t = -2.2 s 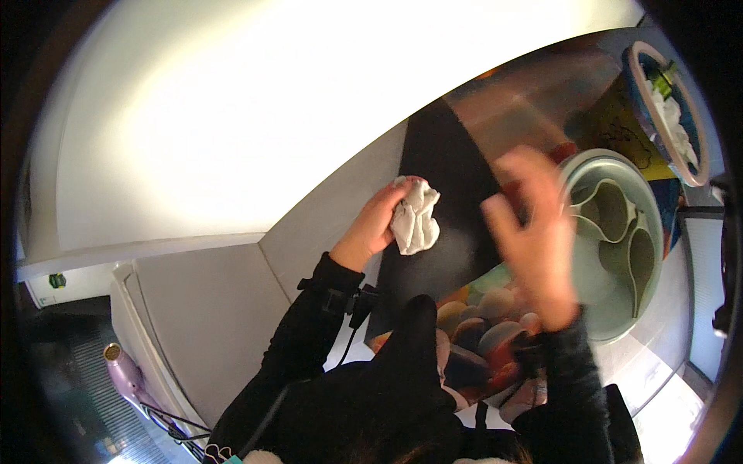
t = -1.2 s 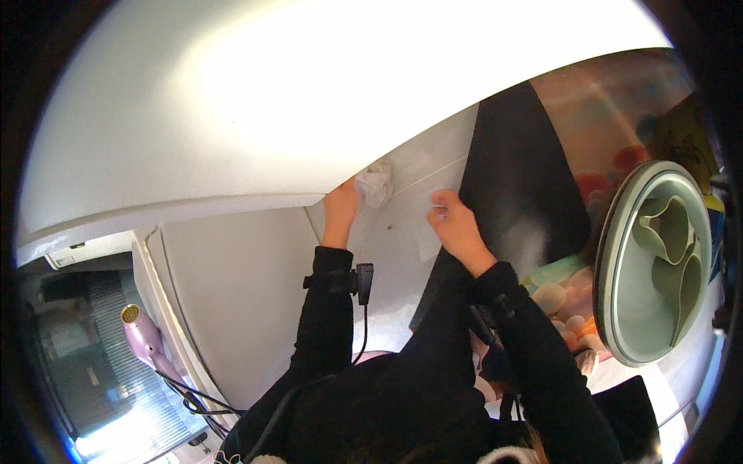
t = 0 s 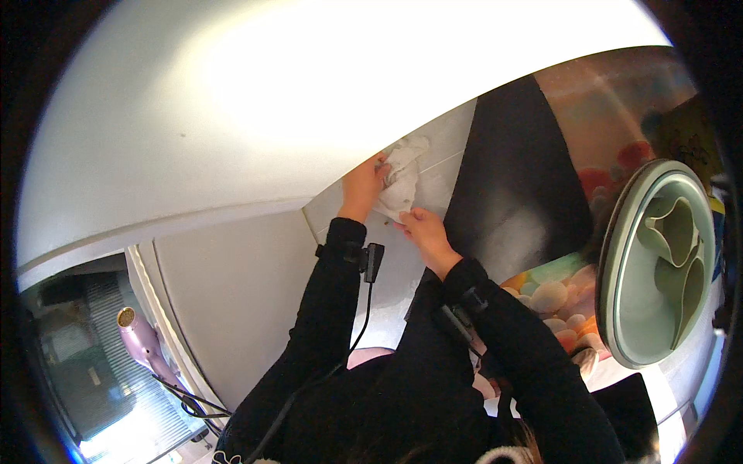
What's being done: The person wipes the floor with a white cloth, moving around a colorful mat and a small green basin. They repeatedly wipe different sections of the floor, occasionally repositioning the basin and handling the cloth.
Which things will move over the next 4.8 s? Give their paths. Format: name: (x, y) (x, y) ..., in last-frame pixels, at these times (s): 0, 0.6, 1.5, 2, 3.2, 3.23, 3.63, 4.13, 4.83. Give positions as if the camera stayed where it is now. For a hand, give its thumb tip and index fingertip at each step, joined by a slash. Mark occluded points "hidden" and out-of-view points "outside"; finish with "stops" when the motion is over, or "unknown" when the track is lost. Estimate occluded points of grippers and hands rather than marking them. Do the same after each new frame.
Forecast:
white cloth: (399, 180) (382, 186) (343, 188) (325, 189) (356, 79) (364, 78) (350, 56) (329, 123) (383, 101)
left hand: (387, 169)/(382, 157) (362, 185)/(359, 164) (336, 178)/(318, 171) (310, 175)/(305, 170) (352, 89)/(347, 80) (355, 84)/(350, 75) (354, 62)/(348, 51) (324, 117)/(323, 118) (372, 106)/(379, 88)
right hand: (399, 214)/(397, 220) (411, 215)/(420, 203) (427, 223)/(426, 215) unknown

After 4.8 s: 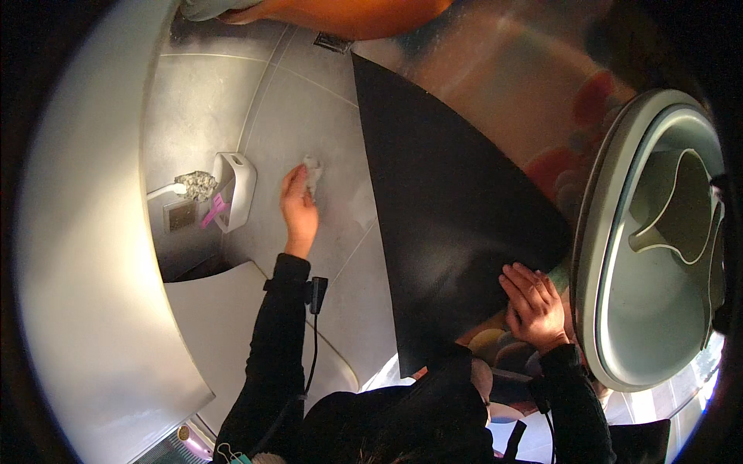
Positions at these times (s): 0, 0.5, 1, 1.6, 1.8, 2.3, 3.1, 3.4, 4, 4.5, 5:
white cloth: (310, 176) (250, 135) (289, 192) (303, 173) (280, 131) (286, 188) (351, 95) (358, 140) (370, 219) (349, 205) (330, 193)
left hand: (302, 186)/(299, 166) (259, 141)/(255, 140) (288, 203)/(277, 181) (301, 188)/(296, 163) (282, 146)/(279, 125) (293, 192)/(292, 176) (335, 98)/(353, 80) (293, 155)/(303, 143) (355, 218)/(368, 218) (270, 174)/(268, 159) (314, 209)/(327, 184)

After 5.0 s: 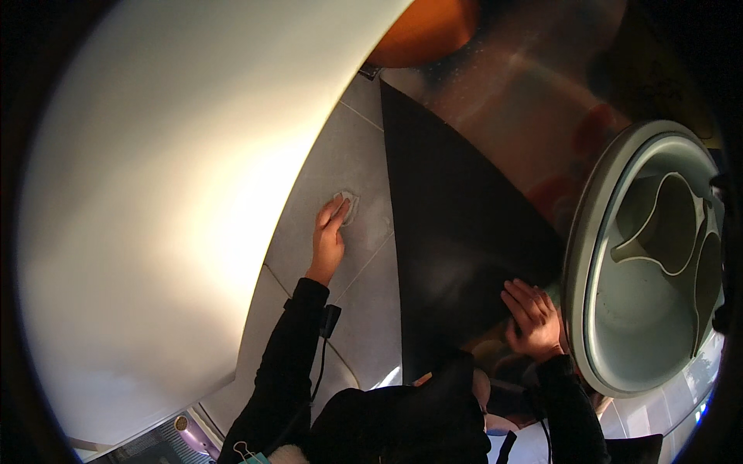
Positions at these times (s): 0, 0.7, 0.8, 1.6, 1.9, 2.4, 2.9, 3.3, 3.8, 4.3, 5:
white cloth: (347, 206) (335, 146) (342, 156) (349, 210) (290, 213) (311, 239) (290, 147) (329, 105) (367, 156) (384, 263) (327, 152)
left hand: (330, 220)/(345, 197) (328, 160)/(336, 137) (329, 162)/(335, 140) (329, 219)/(343, 202) (295, 216)/(287, 209) (307, 243)/(309, 231) (289, 148)/(290, 143) (328, 98)/(328, 87) (368, 163)/(378, 143) (376, 277)/(386, 280) (322, 165)/(330, 146)

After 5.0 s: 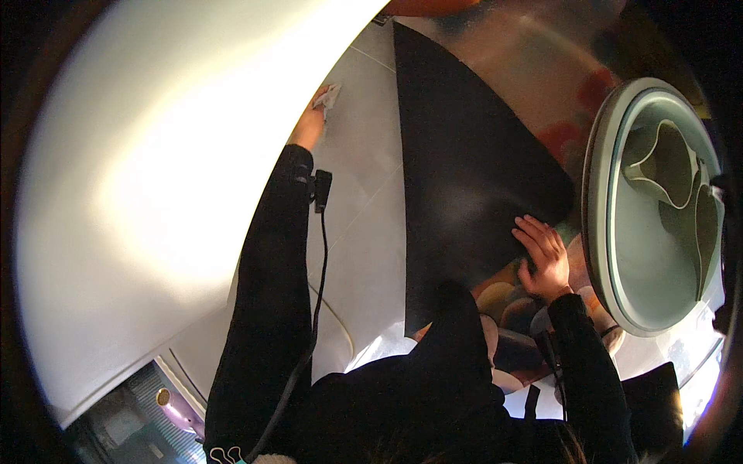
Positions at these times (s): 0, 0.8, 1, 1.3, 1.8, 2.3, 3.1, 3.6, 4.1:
white cloth: (329, 99) (345, 144) (356, 147) (352, 163) (360, 163) (365, 160) (362, 223) (361, 259) hidden
left hand: (322, 110)/(332, 92) (334, 152)/(350, 140) (348, 159)/(364, 146) (354, 181)/(367, 168) (359, 170)/(365, 158) (363, 169)/(365, 164) (359, 98)/(365, 79) (354, 272)/(373, 275) (291, 132)/(297, 118)

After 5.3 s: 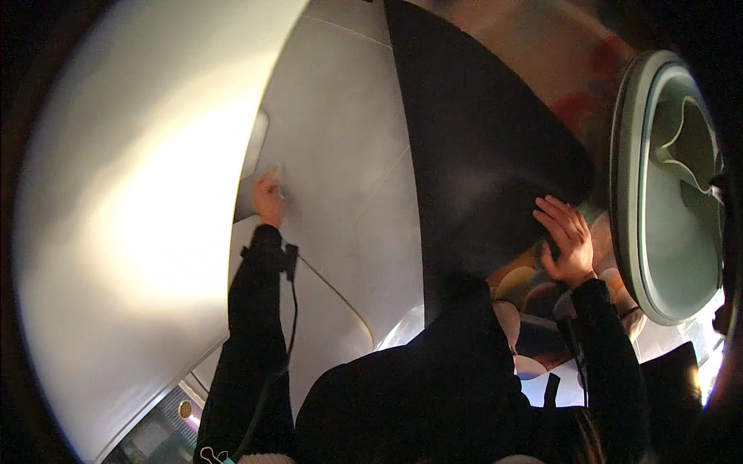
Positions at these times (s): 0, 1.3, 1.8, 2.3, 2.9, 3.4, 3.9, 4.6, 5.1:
white cloth: (275, 177) (315, 238) (273, 217) (349, 207) (359, 198) (412, 277) (342, 158) (377, 283) (363, 152)
left hand: (276, 188)/(278, 171) (322, 258)/(309, 234) (277, 221)/(268, 211) (332, 219)/(349, 201) (350, 216)/(360, 191) (407, 284)/(421, 278) (323, 173)/(339, 155) (357, 284)/(384, 280) (353, 166)/(368, 148)

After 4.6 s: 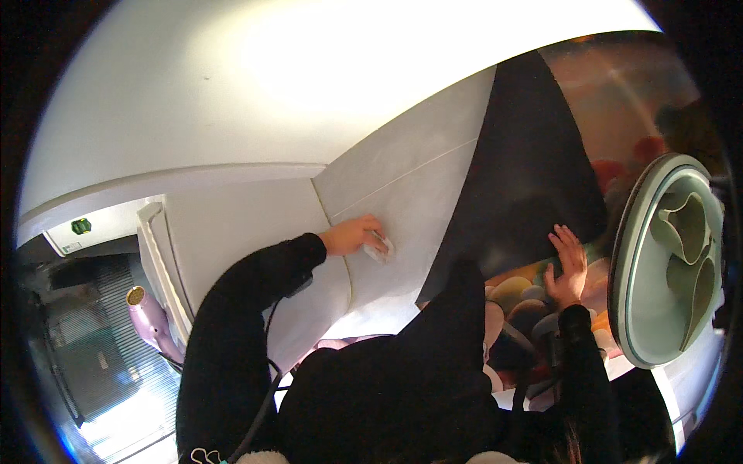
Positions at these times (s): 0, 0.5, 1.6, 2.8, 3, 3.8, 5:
white cloth: (380, 247) (423, 126) (388, 160) (362, 215) (370, 234) (380, 286) (374, 173)
left hand: (359, 241)/(387, 246) (407, 134)/(430, 125) (370, 161)/(390, 155) (358, 227)/(359, 209) (365, 252)/(368, 233) (383, 306)/(377, 284) (376, 186)/(376, 166)
right hand: (554, 263)/(552, 234) (554, 266)/(554, 236) (554, 264)/(553, 236) (565, 254)/(563, 226) (564, 252)/(561, 225) (566, 247)/(564, 222) (562, 259)/(559, 233)

